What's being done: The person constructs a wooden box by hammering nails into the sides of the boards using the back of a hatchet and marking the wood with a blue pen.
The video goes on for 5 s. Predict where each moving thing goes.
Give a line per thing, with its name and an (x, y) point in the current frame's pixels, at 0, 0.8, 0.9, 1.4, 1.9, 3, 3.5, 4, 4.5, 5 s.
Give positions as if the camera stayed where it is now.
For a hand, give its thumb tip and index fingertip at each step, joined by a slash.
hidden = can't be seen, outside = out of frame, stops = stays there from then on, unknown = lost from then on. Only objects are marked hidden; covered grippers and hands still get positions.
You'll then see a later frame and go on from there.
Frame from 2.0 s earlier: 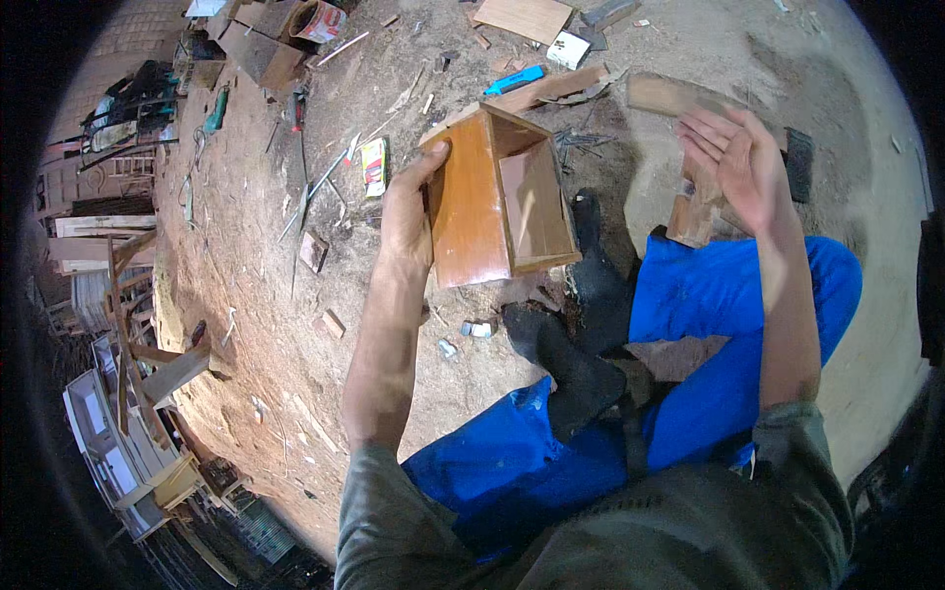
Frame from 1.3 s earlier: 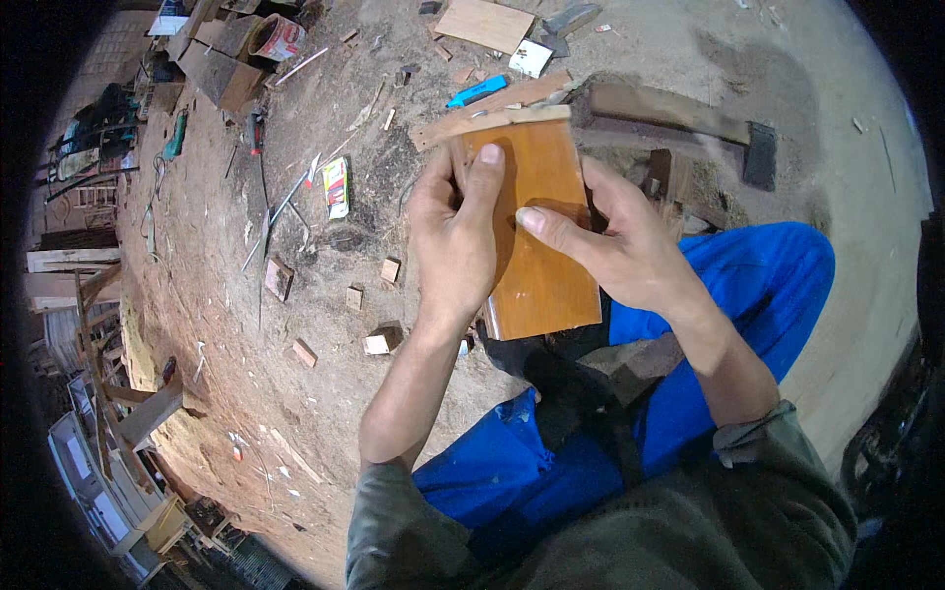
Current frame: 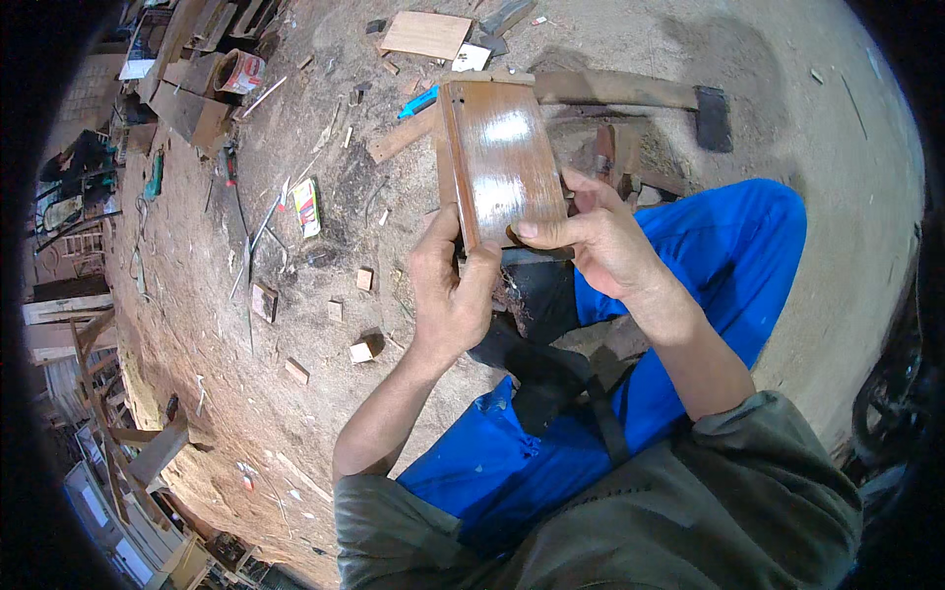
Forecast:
varnished wooden box: (499, 165) (466, 219) (478, 224) (486, 246) (401, 216) (423, 222) (425, 206) (417, 211) (423, 204) (381, 241)
left hand: (484, 242)/(489, 222) (460, 314)/(454, 263) (464, 316)/(454, 268) (476, 358)/(479, 325) (430, 321)/(427, 296) (463, 279)/(458, 255) (483, 257)/(477, 231) (475, 253)/(477, 223) (453, 291)/(440, 259) (443, 286)/(427, 276)
right hand: (518, 230)/(508, 177) (481, 312)/(466, 223) (488, 321)/(478, 238) (509, 352)/(510, 319) (457, 312)/(461, 285) (512, 141)/(511, 135) (525, 142)/(526, 132) (440, 273)/(413, 269) (452, 269)/(418, 270) (455, 275)/(433, 258)

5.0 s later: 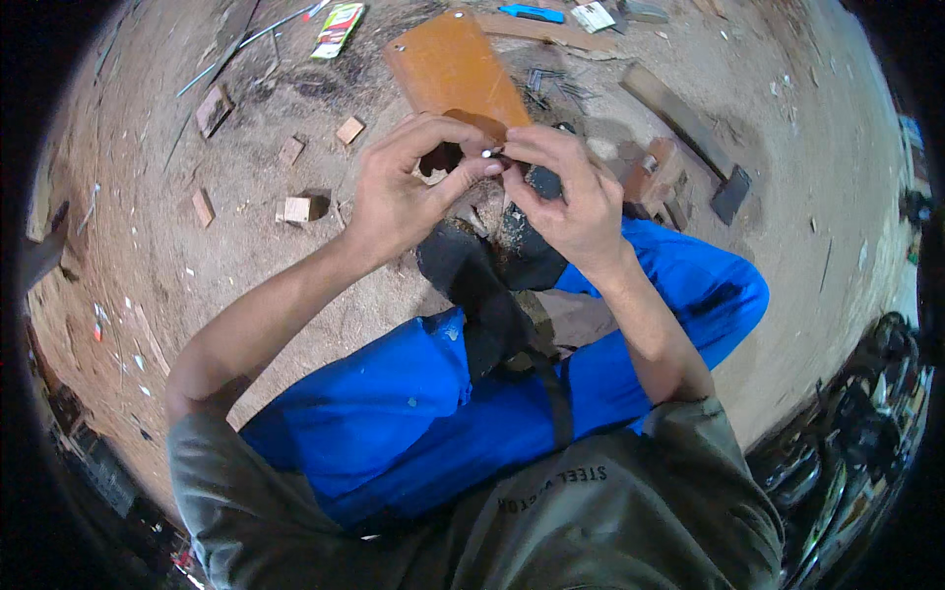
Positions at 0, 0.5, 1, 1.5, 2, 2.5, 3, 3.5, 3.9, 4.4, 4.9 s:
varnished wooden box: (458, 84) (463, 96) (441, 117) (482, 84) (487, 94) (464, 129) (466, 136) (491, 88) (483, 90) (466, 72) (453, 68)
wooden-handled hatchet: (694, 136) (694, 136) (676, 124) (721, 131) (703, 201) (686, 200) (688, 192) (700, 221) (691, 234) stops
small metal nail: (489, 153) (512, 158) (500, 102) (488, 52) hidden hidden hidden hidden hidden (485, 96) (462, 92)
left hand: (489, 169)/(480, 149) (488, 164)/(493, 151) (491, 166)/(501, 151) (474, 49)/(471, 41) (444, 22)/(434, 17) (415, 107)/(415, 93) (416, 128)/(409, 121) (485, 41)/(477, 33) (455, 68)/(446, 55) (480, 112)/(471, 99) (469, 109)/(457, 95)
right hand: (505, 166)/(517, 131) (696, 108)/(661, 117) (687, 105)/(661, 131) (744, 137)/(727, 131) (736, 190)/(731, 172) (722, 189)/(717, 177) (724, 183)/(719, 167) (725, 199)/(716, 194) (711, 210)/(703, 207) stops

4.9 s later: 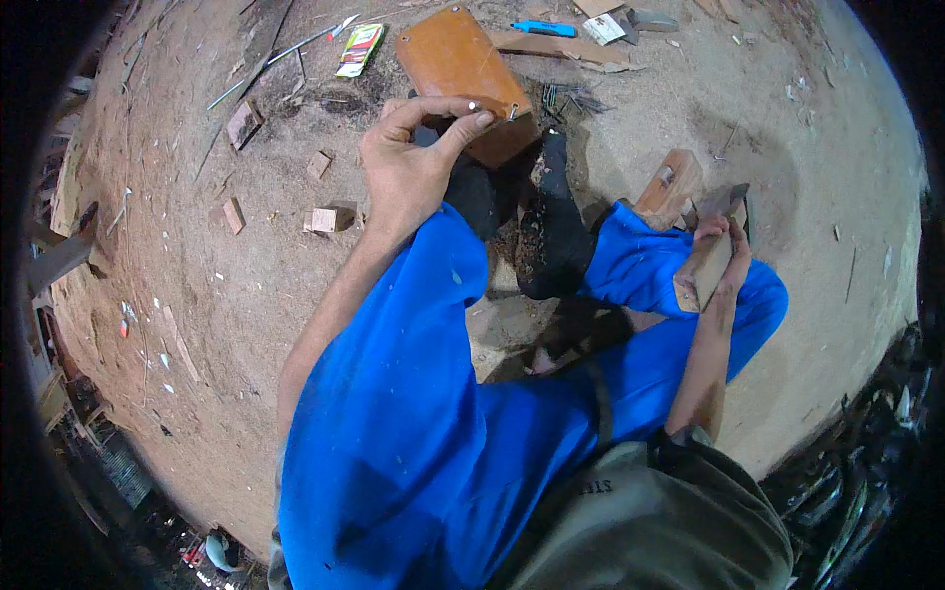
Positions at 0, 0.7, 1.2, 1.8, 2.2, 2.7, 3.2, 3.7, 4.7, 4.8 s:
varnished wooden box: (465, 86) (461, 76) (449, 70) (452, 70) (458, 71) (453, 74) (466, 81) (485, 78) (440, 85) (433, 88)
wooden-handled hatchet: (715, 248) (703, 189) (637, 180) (633, 163) (617, 181) (613, 188) (634, 204) (659, 260) (642, 177) (642, 177)
small metal nail: (474, 108) (503, 111) (510, 112) (514, 110) (503, 110) (490, 111) (477, 111) (453, 95) (449, 126) (445, 131)
left hand: (481, 124)/(470, 111) (494, 125)/(488, 108) (499, 127)/(487, 110) (504, 129)/(491, 111) (512, 136)/(501, 119) (502, 128)/(488, 116) (482, 127)/(470, 111) (449, 103)/(446, 102) (443, 141)/(437, 136) (442, 142)/(437, 136)
right hand: (732, 220)/(725, 220) (677, 271)/(684, 235) (631, 290)/(640, 213) (637, 276)/(645, 184) (630, 280)/(634, 199) (625, 289)/(634, 210) (632, 281)/(647, 232) (650, 296)/(657, 276) (532, 127)/(531, 111) (523, 132)/(521, 116)

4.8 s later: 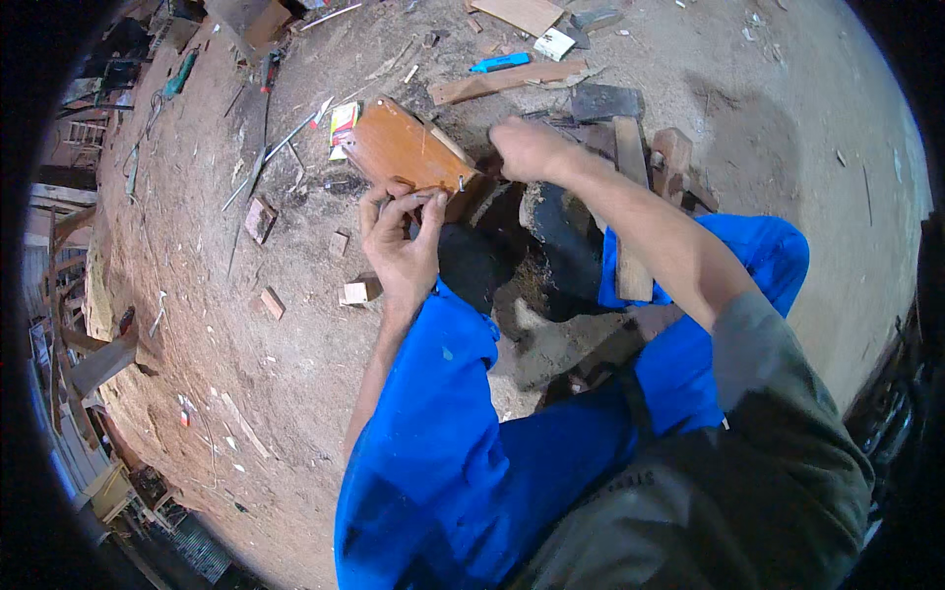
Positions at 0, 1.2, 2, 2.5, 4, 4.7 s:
varnished wooden box: (413, 156) (410, 143) (410, 147) (409, 145) (417, 150) (394, 140)
wooden-handled hatchet: (631, 174) (618, 182) (581, 176) (596, 157) (626, 260) (538, 225)
small metal nail: (436, 192) (453, 166) (457, 169) (456, 174) (435, 184) hidden
left hand: (436, 202)/(430, 199) (453, 181)/(437, 177) (456, 183)/(445, 177) (461, 185)/(448, 179) (443, 192)/(439, 181) (458, 192)/(449, 182)
right hand: (511, 167)/(505, 151) (592, 168)/(635, 152) (573, 184)/(608, 144) (585, 137)/(592, 146) (626, 308)/(599, 264) (588, 296)/(564, 226)

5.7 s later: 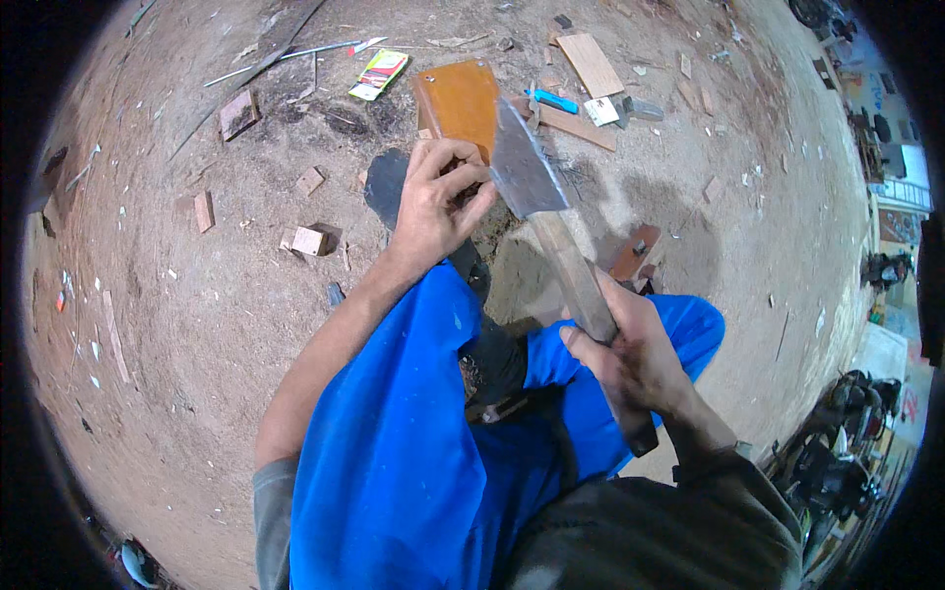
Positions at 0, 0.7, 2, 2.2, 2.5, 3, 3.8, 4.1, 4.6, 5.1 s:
varnished wooden box: (461, 115) (463, 126) (473, 127) (478, 126) (476, 128) (474, 127) (483, 128) (481, 130) (483, 127) (503, 141)
wooden-handled hatchet: (569, 265) (606, 253) (610, 245) (588, 268) (658, 273) (659, 278) (604, 286) (625, 305) (591, 260) (602, 347)
right hand: (575, 334)/(577, 263) (581, 336)/(578, 271) (587, 330)/(597, 280) (575, 327)/(583, 274) (585, 346)/(591, 300) (572, 351)/(587, 305) (578, 338)/(586, 306) (575, 341)/(579, 312) (551, 319)/(553, 291) (637, 348)/(627, 313)

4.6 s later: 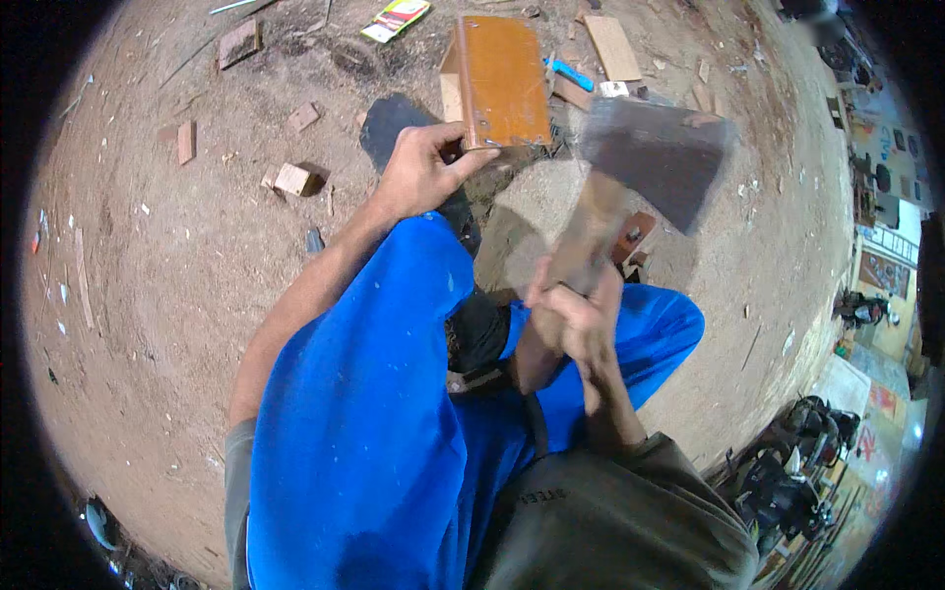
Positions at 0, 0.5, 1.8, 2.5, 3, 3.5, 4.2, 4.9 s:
varnished wooden box: (498, 84) (518, 101) (532, 124) (541, 106) (558, 133) (564, 169) (574, 164) (532, 134)
wooden-handled hatchet: (594, 236) (590, 327) (572, 255) (565, 309) (647, 287) (613, 291) (594, 268) (633, 287)
left hand: (479, 152)/(479, 134) (482, 152)/(485, 131) (475, 168)/(485, 160) (538, 38)/(529, 65) (620, 74)/(575, 72) (548, 104)/(545, 112) (526, 199)/(546, 86) (576, 180)/(610, 92)
right hand: (545, 291)/(549, 262) (624, 334)/(621, 296) (599, 289)/(612, 243) (573, 362)/(575, 322) (626, 335)/(611, 296) (596, 328)/(590, 314) (575, 301)/(575, 285) (612, 320)/(614, 310)

